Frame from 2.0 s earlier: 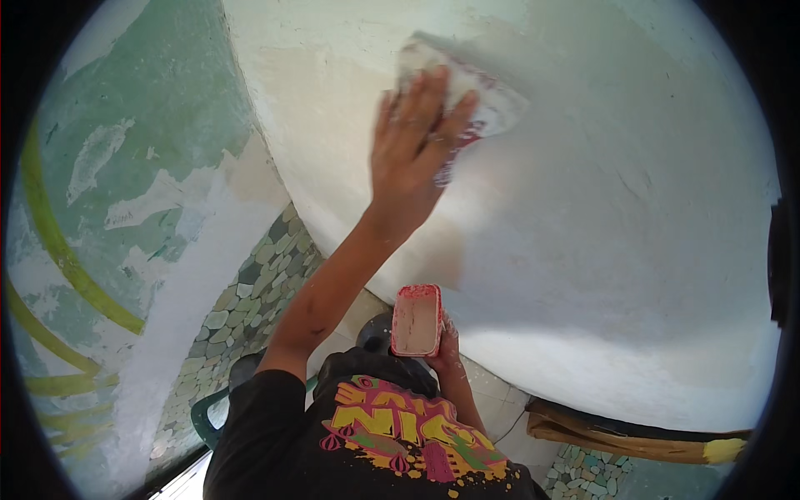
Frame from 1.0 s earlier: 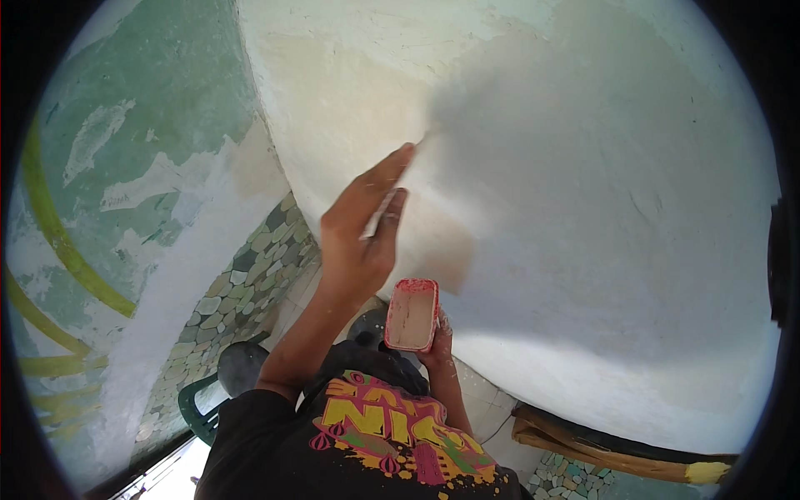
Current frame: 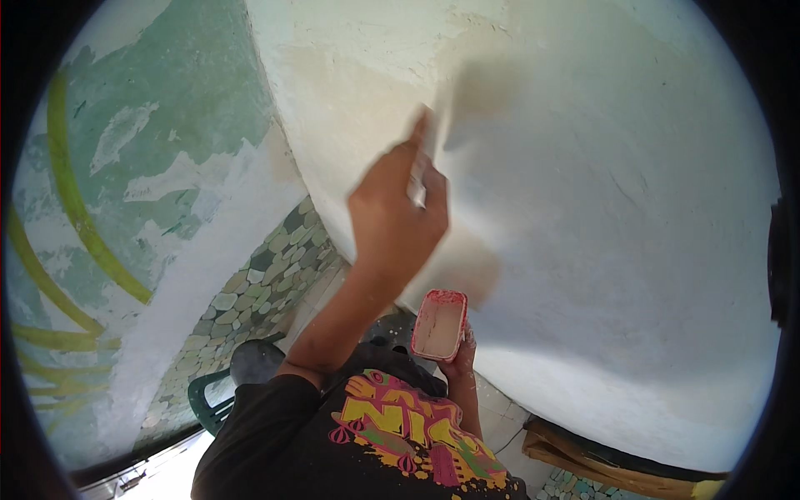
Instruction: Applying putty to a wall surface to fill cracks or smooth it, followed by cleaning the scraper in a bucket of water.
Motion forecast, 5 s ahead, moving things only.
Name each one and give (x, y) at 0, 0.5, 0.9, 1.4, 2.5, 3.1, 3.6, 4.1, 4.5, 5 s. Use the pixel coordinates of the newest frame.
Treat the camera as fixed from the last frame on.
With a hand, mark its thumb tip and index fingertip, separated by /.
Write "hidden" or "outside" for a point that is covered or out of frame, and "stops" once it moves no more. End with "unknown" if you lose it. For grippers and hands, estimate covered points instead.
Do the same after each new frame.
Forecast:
putty-covered red scraper: (422, 152) (443, 127) (446, 150) (384, 139) (471, 179) (466, 187) (496, 189) (496, 163) (492, 104) (495, 100)
red rectangular putty tub: (439, 325) (451, 322) (453, 333) (453, 336) (449, 333) (452, 333) (447, 330) (446, 329) (435, 327) (432, 328)
left hand: (429, 169)/(433, 118) (435, 159)/(427, 111) (444, 169)/(446, 131) (393, 149)/(382, 122) (472, 202)/(476, 163) (458, 203)/(459, 166) (502, 199)/(498, 167) (492, 175)/(498, 131) (499, 126)/(494, 100) (499, 118)/(490, 92)

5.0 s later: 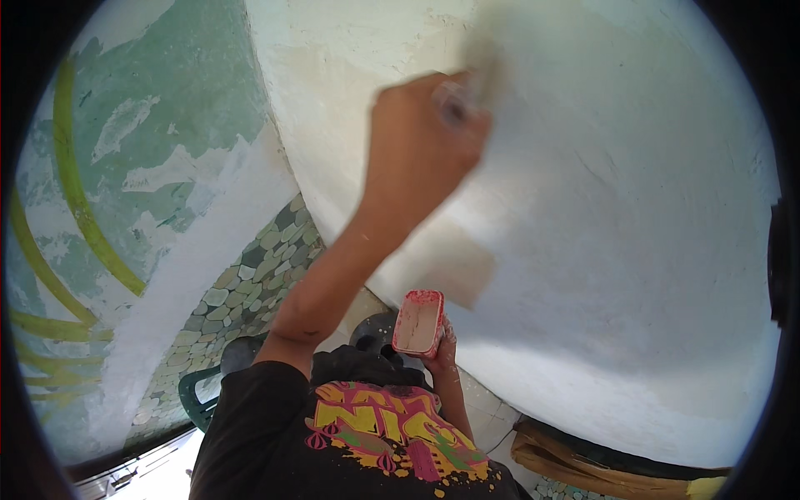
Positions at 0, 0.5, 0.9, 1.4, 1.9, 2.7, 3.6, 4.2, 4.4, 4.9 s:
putty-covered red scraper: (470, 94) (395, 87) (367, 107) (367, 113) (368, 88) (364, 91) (346, 89) (366, 86) (347, 106) (358, 95)
left hand: (473, 109)/(467, 86) (377, 120)/(400, 72) (361, 134)/(400, 102) (363, 137)/(396, 115) (366, 110)/(397, 93) (357, 120)/(393, 94) (346, 114)/(372, 95) (366, 116)/(394, 88) (343, 134)/(371, 102) (355, 121)/(386, 97)

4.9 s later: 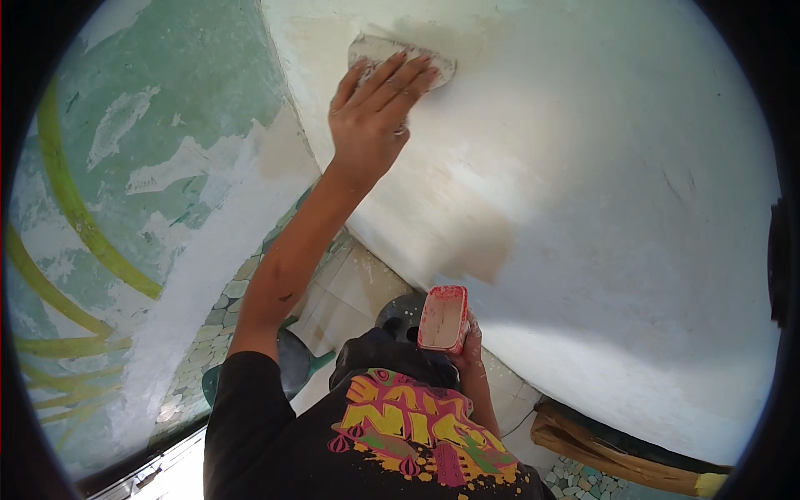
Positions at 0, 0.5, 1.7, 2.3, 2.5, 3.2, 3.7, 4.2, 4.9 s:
putty-covered red scraper: (398, 72) (398, 70) (411, 269) (453, 333) (430, 339) (441, 328) (446, 318) (438, 311) (432, 305)
red rectangular putty tub: (442, 319) (442, 317) (462, 322) (467, 327) (443, 333) (438, 315) (418, 306) (425, 303) (412, 303)
left hand: (393, 102)/(433, 75) (386, 109)/(431, 77) (401, 266)/(403, 249) (413, 298)/(416, 286) (419, 319)/(443, 311) (398, 314)/(422, 294) (370, 299)/(408, 278) (393, 305)/(418, 278) (395, 279)/(412, 267)
right hand: (469, 312)/(449, 304) (469, 308)/(447, 299) (490, 315)/(469, 303) (499, 311)/(473, 304) (476, 314)/(462, 305) (448, 335)/(450, 312) (448, 330)/(450, 301) (446, 320)/(445, 292) (435, 318)/(437, 288)

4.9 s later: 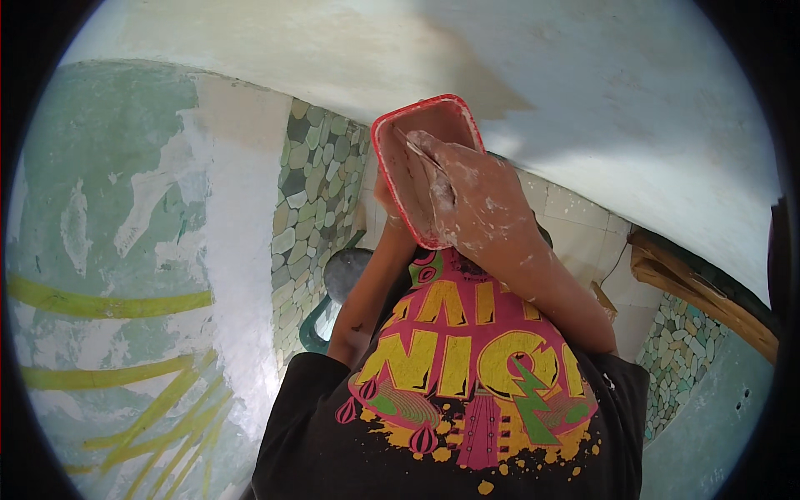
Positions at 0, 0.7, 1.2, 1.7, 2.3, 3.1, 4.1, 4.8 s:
putty-covered red scraper: (425, 165) (421, 160) (437, 168) (430, 177) (451, 188) (471, 166) (452, 173) (532, 168)
red rectangular putty tub: (428, 169) (434, 170) (438, 174) hidden hidden hidden (422, 165) (392, 147)
right hand: (437, 180)/(421, 142) (434, 179)/(428, 138) (454, 184)/(444, 151) (439, 199)/(427, 163) (465, 201)/(466, 159) (465, 183)/(457, 146) (447, 192)/(460, 180) (518, 189)/(530, 152)

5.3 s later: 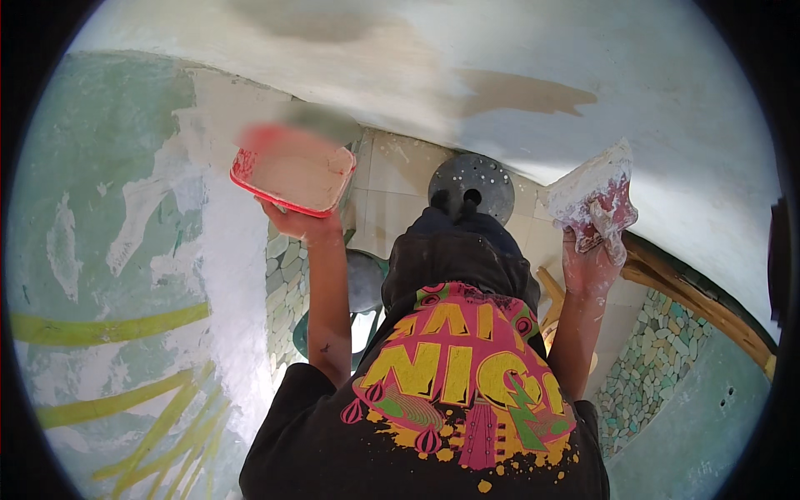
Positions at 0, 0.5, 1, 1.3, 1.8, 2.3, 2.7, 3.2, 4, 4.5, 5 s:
putty-covered red scraper: (595, 200) (566, 213) (582, 202) (552, 202) (449, 170) (360, 31) hidden hidden outside hidden hidden
red rectangular putty tub: (292, 171) (361, 200) (422, 173) (434, 167) (360, 167) (328, 157) (344, 164) (338, 148) (354, 160) (361, 162) (362, 158)
left hand: (263, 192)/(269, 158) (316, 219)/(329, 183) (366, 172)/(389, 146) (399, 136)/(419, 130) (335, 159)/(364, 149) (301, 153)/(328, 139) (319, 152)/(345, 144) (314, 140)/(338, 131) (330, 143)/(357, 142) (339, 146)/(361, 147) (337, 143)/(362, 142)
right hand: (601, 220)/(601, 191) (583, 240)/(570, 216) (585, 213)/(592, 185) (546, 207)/(566, 190) (443, 181)/(465, 154) (366, 71)/(363, 5) unknown

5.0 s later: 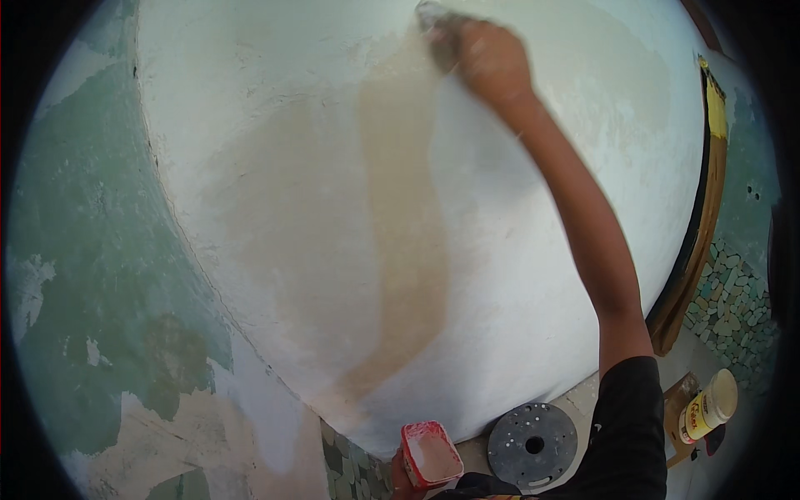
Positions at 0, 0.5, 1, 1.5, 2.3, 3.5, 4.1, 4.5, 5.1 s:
putty-covered red scraper: (440, 32) (421, 56) (409, 110) (418, 75) (395, 59) (388, 125) (351, 110) (362, 83) (372, 113)
red rectangular putty tub: (431, 454) (426, 453) (428, 453) (432, 454) (444, 457) (443, 461) (451, 467) stops
left hand: (397, 450)/(421, 442) (393, 448)/(416, 436) (397, 446)/(419, 436) (397, 447)/(421, 435) (411, 448)/(428, 437) (413, 453)/(434, 443) (419, 455)/(440, 446) stops
right hand: (454, 45)/(452, 31) (449, 81)/(418, 58) (440, 110)/(414, 96) (436, 103)/(409, 79) (426, 92)/(390, 72) (423, 134)/(395, 115) (377, 117)/(351, 109) (388, 107)/(359, 89) (401, 121)/(370, 99)

